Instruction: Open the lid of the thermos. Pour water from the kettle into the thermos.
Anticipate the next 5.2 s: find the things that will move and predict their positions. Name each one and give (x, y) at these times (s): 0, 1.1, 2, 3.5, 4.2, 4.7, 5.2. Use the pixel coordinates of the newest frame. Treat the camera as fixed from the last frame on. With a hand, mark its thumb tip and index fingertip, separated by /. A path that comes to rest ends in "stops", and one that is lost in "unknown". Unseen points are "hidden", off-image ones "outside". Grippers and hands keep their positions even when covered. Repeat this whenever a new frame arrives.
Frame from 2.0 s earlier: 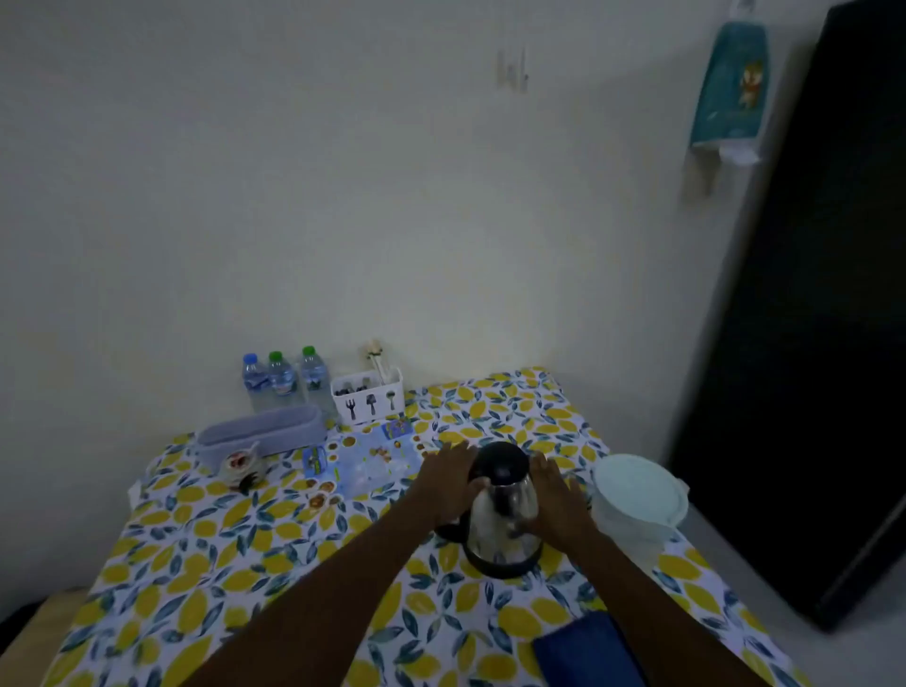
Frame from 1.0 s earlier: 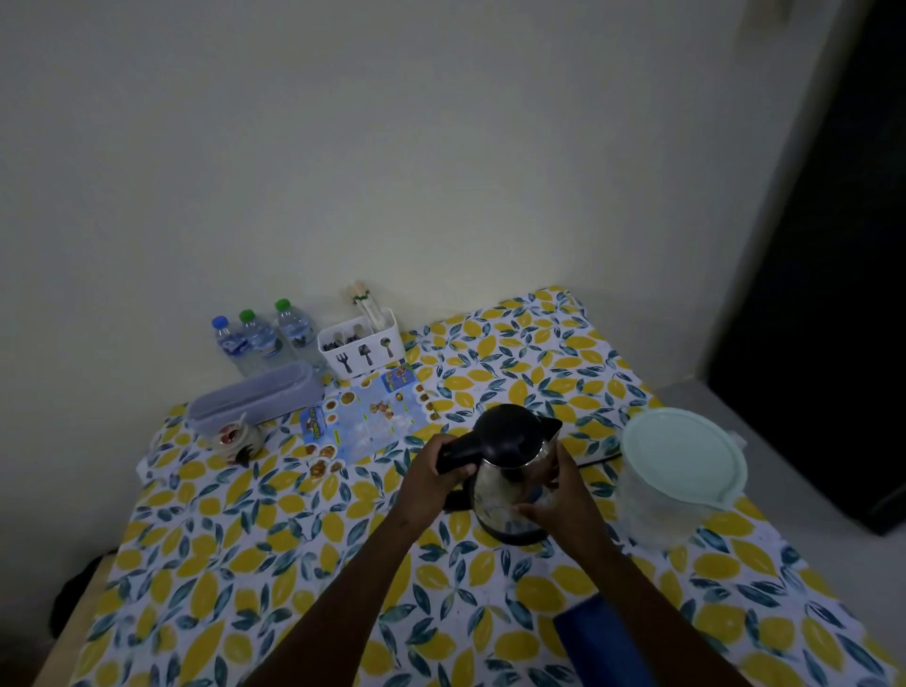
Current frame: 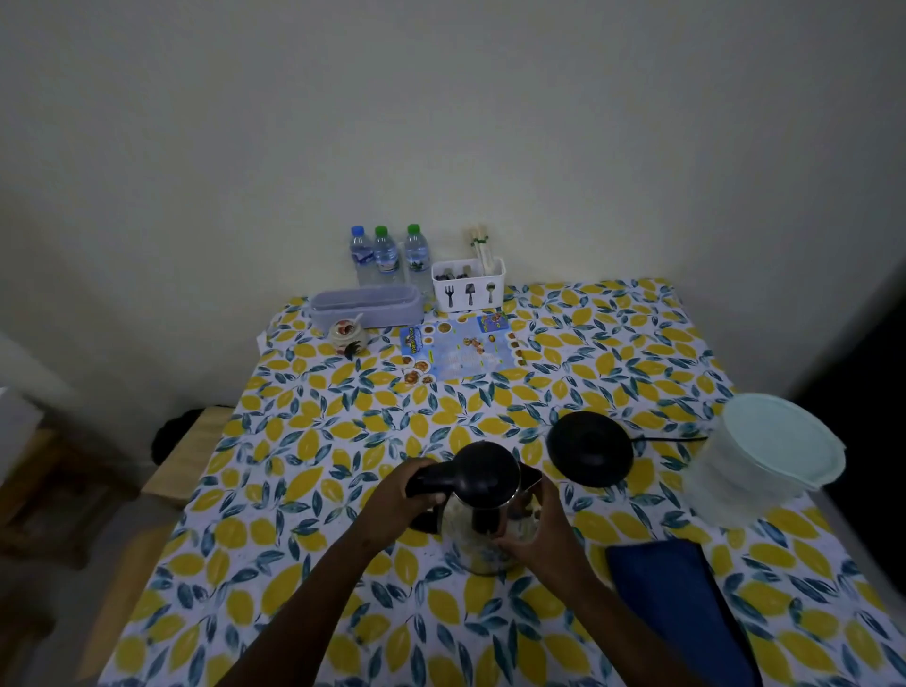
plastic pitcher with pale green lid: (759, 462) (759, 462) (759, 462) (753, 461) (726, 459) (623, 468) (581, 453)
left hand: (449, 492)/(444, 472) (417, 459)/(422, 430) (586, 485)/(584, 440) (817, 503)/(789, 425) (818, 495)/(777, 410) (693, 482)/(669, 420) (622, 449)/(599, 399)
right hand: (485, 540)/(521, 466) (494, 536)/(528, 461) (614, 556)/(652, 504) (822, 441)/(803, 488) (801, 452)/(813, 488) (695, 427)/(701, 462) (629, 390)/(648, 436)

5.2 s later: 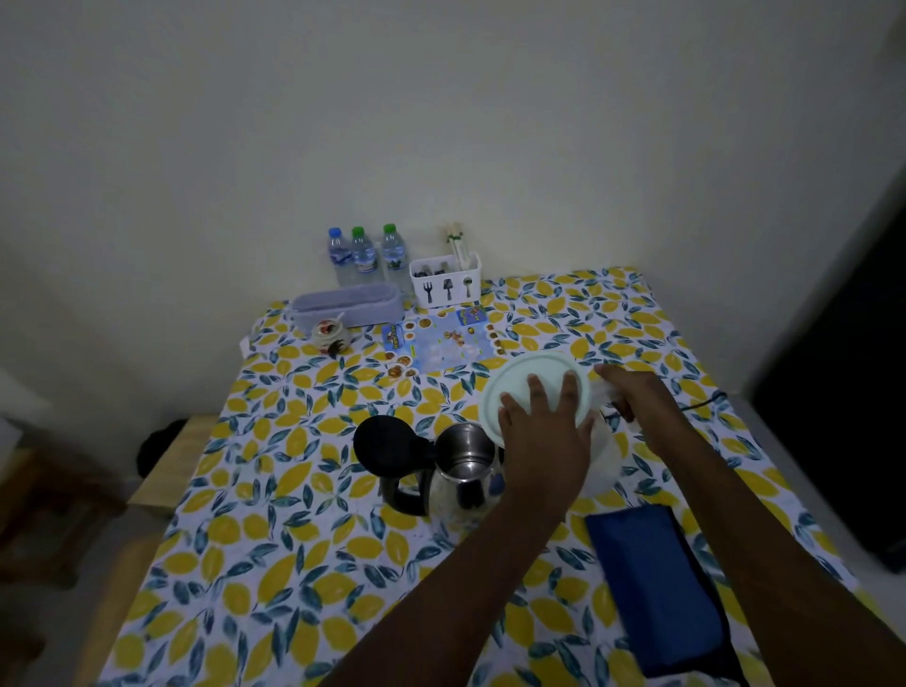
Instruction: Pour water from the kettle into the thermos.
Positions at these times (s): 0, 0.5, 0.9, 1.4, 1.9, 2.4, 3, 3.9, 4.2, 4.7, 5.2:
plastic pitcher with pale green lid: (552, 422) (547, 418) (544, 413) (543, 412) (543, 413) (542, 413) (541, 413) (542, 414) (549, 415) (601, 423) (705, 412)
left hand: (587, 414)/(565, 371) (569, 404)/(542, 371) (562, 401)/(534, 368) (558, 400)/(532, 367) (557, 401)/(530, 369) (554, 401)/(526, 369) (552, 403)/(524, 371) (556, 404)/(529, 370) (581, 409)/(559, 374) (656, 432)/(648, 392) (745, 430)/(759, 396)
right hand: (593, 362)/(611, 401) (570, 354)/(592, 381) (562, 350)/(580, 377) (558, 349)/(582, 374) (556, 348)/(585, 373) (554, 348)/(580, 376) (549, 349)/(572, 378) (556, 351)/(579, 378) (584, 360)/(602, 388) (664, 397)/(680, 424) (783, 406)/(793, 439)

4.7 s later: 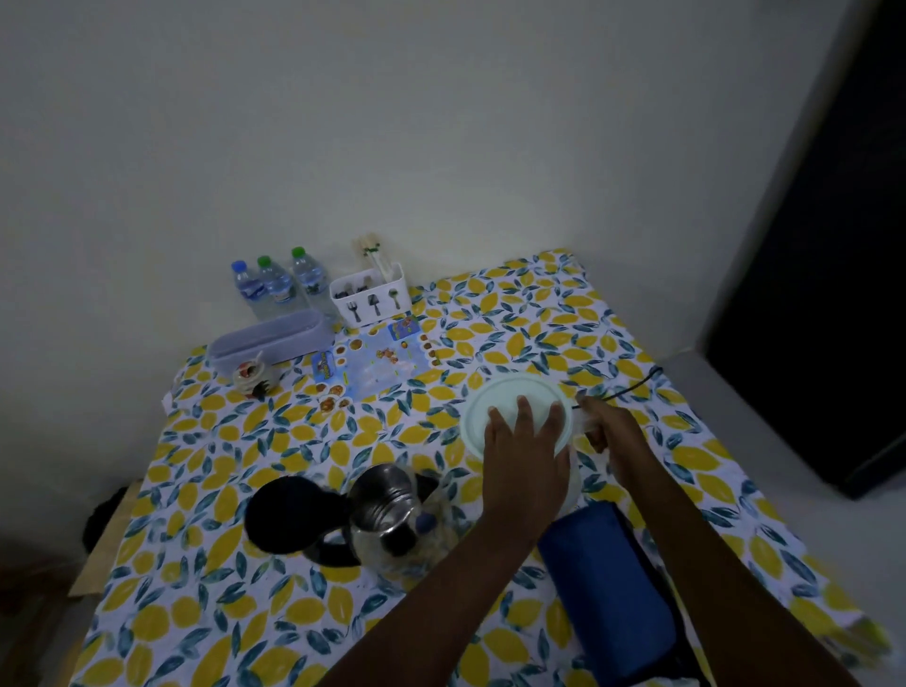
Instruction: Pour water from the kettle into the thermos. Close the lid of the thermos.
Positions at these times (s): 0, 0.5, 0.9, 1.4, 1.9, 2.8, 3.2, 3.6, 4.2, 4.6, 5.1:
plastic pitcher with pale green lid: (522, 436) (627, 404) (635, 396) (645, 401) stops
left hand: (568, 445)/(557, 401) (665, 418)/(674, 380) (675, 416)/(666, 377) (661, 432)/(648, 399) (489, 498)/(490, 464) (328, 508)/(283, 457) (386, 515)/(363, 463) (375, 516)/(349, 467) (376, 520)/(358, 473) (489, 578)/(490, 533) (525, 615)/(526, 574)
right hand: (580, 398)/(597, 427) (701, 383)/(713, 419) (709, 371)/(707, 399) (708, 404)/(719, 389) (527, 485)/(553, 431) (400, 575)/(425, 491) (412, 563)/(438, 484) (405, 551)/(402, 483) (465, 571)/(480, 517) (544, 586)/(569, 547) (563, 592)/(573, 544)

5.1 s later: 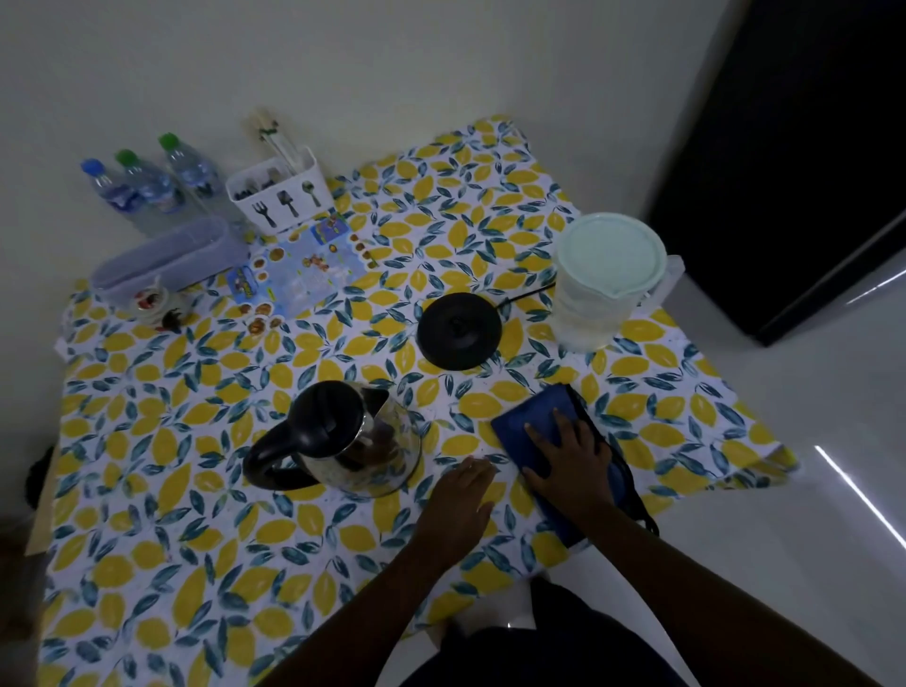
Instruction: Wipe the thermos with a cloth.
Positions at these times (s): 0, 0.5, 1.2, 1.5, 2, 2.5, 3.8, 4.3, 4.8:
blue cloth with black trim: (566, 462) (554, 452) (391, 407) (390, 395) (388, 453) (373, 490) (376, 473) (397, 471) (415, 441)
left hand: (492, 498)/(490, 462) (449, 475)/(446, 438) (349, 431)/(319, 388) (351, 433)/(319, 391) (345, 429)/(320, 390) (333, 421)/(325, 383) stops
right hand: (526, 472)/(532, 427) (536, 440)/(530, 416) (352, 374)/(333, 374) (316, 370)/(326, 381) (382, 401)/(376, 390) (343, 496)/(408, 428) (373, 466)/(394, 421) (402, 467)/(394, 427) (411, 433)/(386, 391)

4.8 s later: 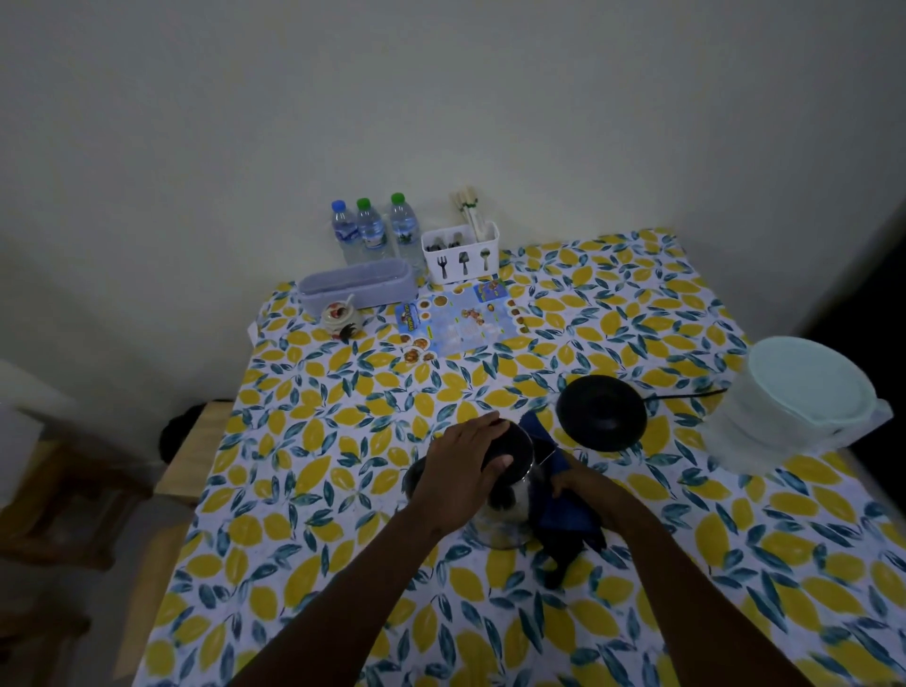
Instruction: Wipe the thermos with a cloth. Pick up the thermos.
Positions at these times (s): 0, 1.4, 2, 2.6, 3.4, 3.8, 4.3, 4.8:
steel kettle with black lid and handle: (500, 486) (495, 484) (495, 484) (499, 486) (567, 421) (607, 384) stops
blue cloth with black trim: (559, 503) (744, 575) (727, 555) stops
left hand: (506, 453)/(503, 420) (669, 548)/(666, 508) (610, 543)/(606, 499) (458, 479)/(433, 448) (538, 402)/(521, 393) (592, 355)/(572, 348) (584, 361)/(573, 350) (564, 363)/(546, 343)
right hand: (554, 494)/(534, 446) (689, 600)/(712, 554) (641, 558)/(649, 506) (509, 518)/(556, 442) (575, 447)/(639, 375) (623, 404)/(677, 333) (620, 410)/(663, 338) (624, 393)/(662, 336)

